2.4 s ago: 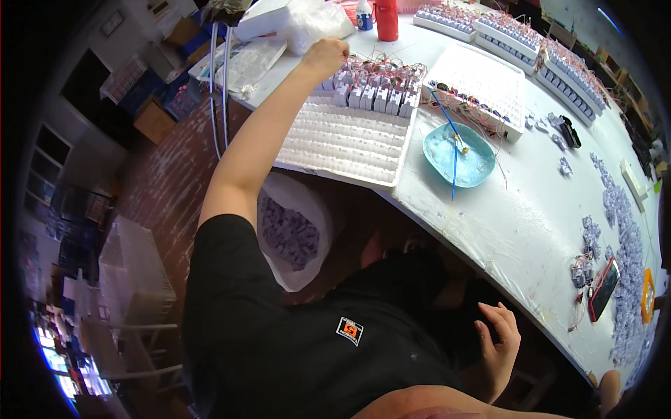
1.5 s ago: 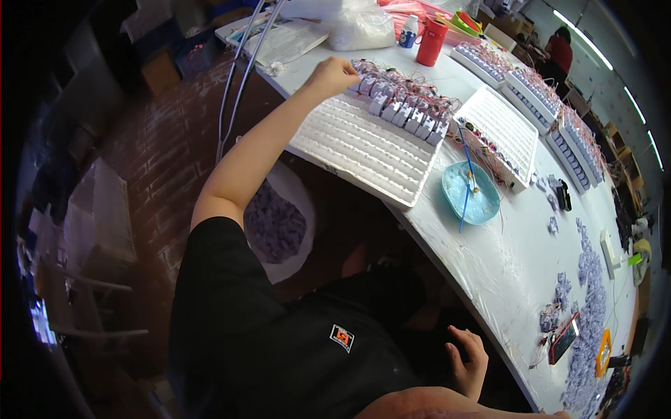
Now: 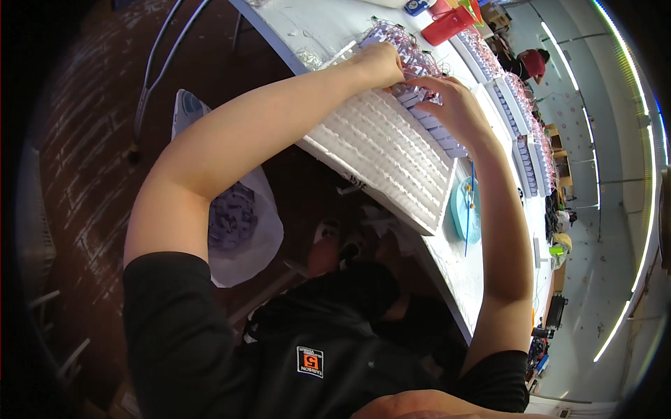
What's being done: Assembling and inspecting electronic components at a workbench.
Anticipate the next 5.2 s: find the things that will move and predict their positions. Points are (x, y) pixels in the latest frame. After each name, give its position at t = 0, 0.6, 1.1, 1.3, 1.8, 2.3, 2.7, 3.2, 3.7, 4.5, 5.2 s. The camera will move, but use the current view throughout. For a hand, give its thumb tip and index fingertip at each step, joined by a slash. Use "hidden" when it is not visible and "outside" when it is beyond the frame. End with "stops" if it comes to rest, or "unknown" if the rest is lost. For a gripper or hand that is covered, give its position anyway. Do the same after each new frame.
small grey plastic breaker module: hidden hidden hidden (399, 78) (402, 39) (418, 132) (384, 133) (389, 132) (396, 136) (391, 140) (387, 153)
red wire lead with small component: hidden hidden hidden hidden hidden (445, 138) (409, 120) (413, 120) (423, 127) (419, 127) (411, 129)
left hand: (403, 80)/(398, 80) (409, 106)/(402, 77) (406, 91)/(402, 67) (404, 87)/(401, 65) (417, 49)/(403, 23) (415, 119)/(404, 98) (393, 137)/(385, 113) (386, 139)/(384, 119) (391, 137)/(390, 116) (388, 147)/(390, 119) (380, 170)/(405, 149)
right hand: (417, 106)/(412, 82) (430, 108)/(436, 73) (413, 292)/(432, 268) (410, 313)/(432, 290) (412, 325)/(434, 302) (437, 170)/(416, 152) (390, 142)/(372, 133) (387, 153)/(377, 134) (399, 159)/(390, 146) (391, 163)/(391, 146) (393, 156)/(384, 135)

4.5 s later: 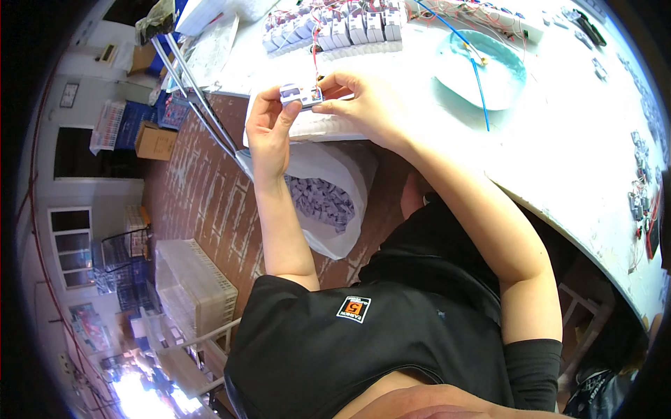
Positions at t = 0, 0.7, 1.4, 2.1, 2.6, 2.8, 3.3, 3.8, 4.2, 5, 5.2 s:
small grey plastic breaker module: (301, 95) (306, 105) (305, 104) (268, 97) (254, 95) (256, 97) (258, 98) (262, 99) (282, 101) (261, 102) (261, 105)
red wire lead with small component: (316, 63) (318, 67) (317, 69) (307, 58) (294, 56) (296, 57) stops
left hand: (295, 105)/(286, 86) (311, 121)/(298, 97) (308, 118)/(297, 93) (276, 107)/(261, 88) (259, 103)/(245, 83) (260, 105)/(248, 82) (258, 110)/(250, 85) (265, 111)/(255, 88) (276, 113)/(279, 91) (270, 115)/(255, 93) (269, 117)/(252, 95)
right hand: (315, 109)/(319, 93) (315, 101)/(311, 90) (316, 94)/(309, 92) (292, 80)/(290, 86) (262, 88)/(268, 93) (267, 97)/(272, 97) (272, 89)/(275, 99) (278, 94)/(280, 95) (283, 84)/(285, 89) (268, 92)/(281, 94) (270, 100)/(284, 96)

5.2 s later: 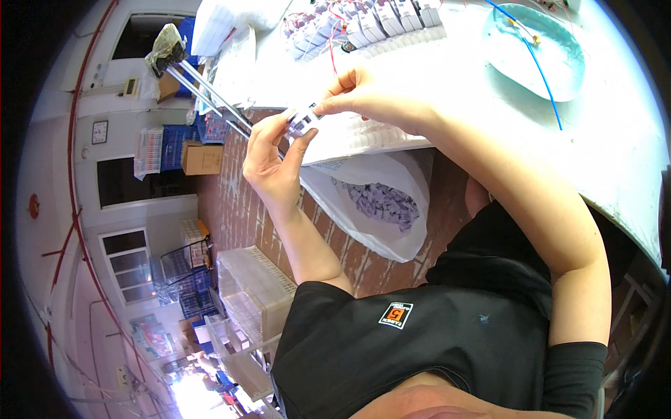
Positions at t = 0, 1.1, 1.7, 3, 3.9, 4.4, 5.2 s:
small grey plastic breaker module: (302, 122) (306, 120) (277, 91) (256, 67) (273, 74) (272, 81) (274, 74)
red wire lead with small component: (332, 59) (338, 59) (327, 54) (347, 22) hidden hidden hidden
left hand: (315, 132)/(290, 113) (315, 132)/(291, 113) (283, 101)/(262, 85) (273, 68)/(249, 66) (285, 67)/(256, 65) stops
right hand: (311, 115)/(326, 107) (320, 112)/(327, 110) (339, 57)/(323, 37) (341, 15)/(346, 5) (347, 10)/(352, 6) (366, 25)/(365, 10) (368, 21)/(362, 8)

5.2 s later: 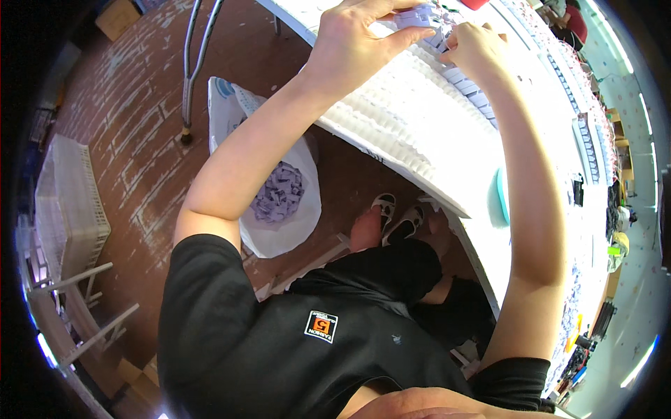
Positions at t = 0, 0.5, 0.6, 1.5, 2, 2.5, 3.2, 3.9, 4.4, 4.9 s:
small grey plastic breaker module: (414, 18) (422, 29) (421, 26) (409, 1) (434, 39) (424, 27) (428, 46) (420, 42) (424, 50) (424, 52)
left hand: (425, 31)/outside (424, 33)/(421, 3) (421, 33)/(418, 2) (413, 14)/outside (421, 44)/(438, 27) (421, 36)/(418, 15) (434, 49)/(430, 30) (428, 40)/(428, 14) (431, 53)/(431, 43) (428, 52)/(429, 42)
right hand: (447, 60)/(455, 50) (434, 66)/(437, 48) (423, 59)/(428, 39) (455, 40)/(446, 24) (441, 36)/(427, 19) (476, 68)/(468, 52) (455, 257)/(463, 240) (466, 290)/(472, 280) (476, 296)/(480, 286) (468, 288)/(473, 276)

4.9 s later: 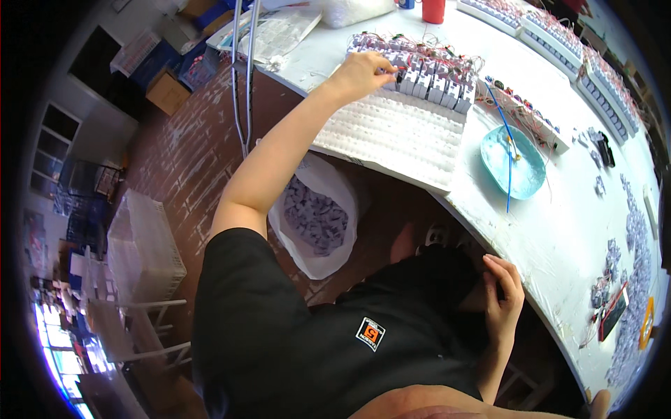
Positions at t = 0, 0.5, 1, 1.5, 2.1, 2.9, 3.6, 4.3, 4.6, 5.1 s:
left hand: (392, 79)/(392, 70) (397, 85)/(401, 76) (397, 85)/(400, 75) (390, 83)/(395, 74) (395, 83)/(399, 71) (396, 81)/(404, 63) (396, 74)/(396, 55) (394, 84)/(398, 67) (392, 86)/(396, 66) (377, 84)/(373, 80)
right hand: (488, 275)/(487, 259) (490, 277)/(488, 261) (491, 283)/(490, 265) (497, 292)/(499, 275) (496, 297)/(497, 282) (499, 306)/(501, 290) (498, 307)/(501, 292) (498, 301)/(501, 285) (492, 300)/(495, 285) (491, 306)/(493, 291)

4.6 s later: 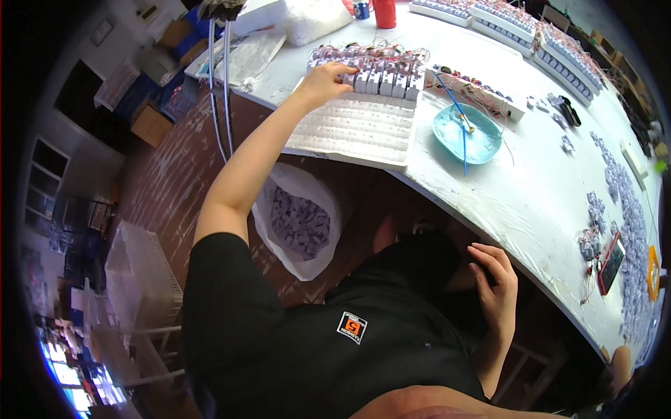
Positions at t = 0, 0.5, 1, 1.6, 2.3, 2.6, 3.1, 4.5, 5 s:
left hand: (352, 88)/(354, 70) (340, 88)/(337, 86) (342, 89)/(342, 86) (324, 80)/(317, 80) (350, 39)/(358, 39) (334, 38)/(342, 35) (340, 20)/(349, 13) (503, 215)/(518, 208) (510, 222)/(524, 218)
right hand: (473, 265)/(472, 249) (473, 271)/(472, 255) (451, 264)/(450, 245) (471, 278)/(470, 262) (477, 282)/(478, 266) (476, 279)/(477, 263) (491, 287)/(493, 271) (583, 174)/(586, 169) (585, 209)/(588, 207)

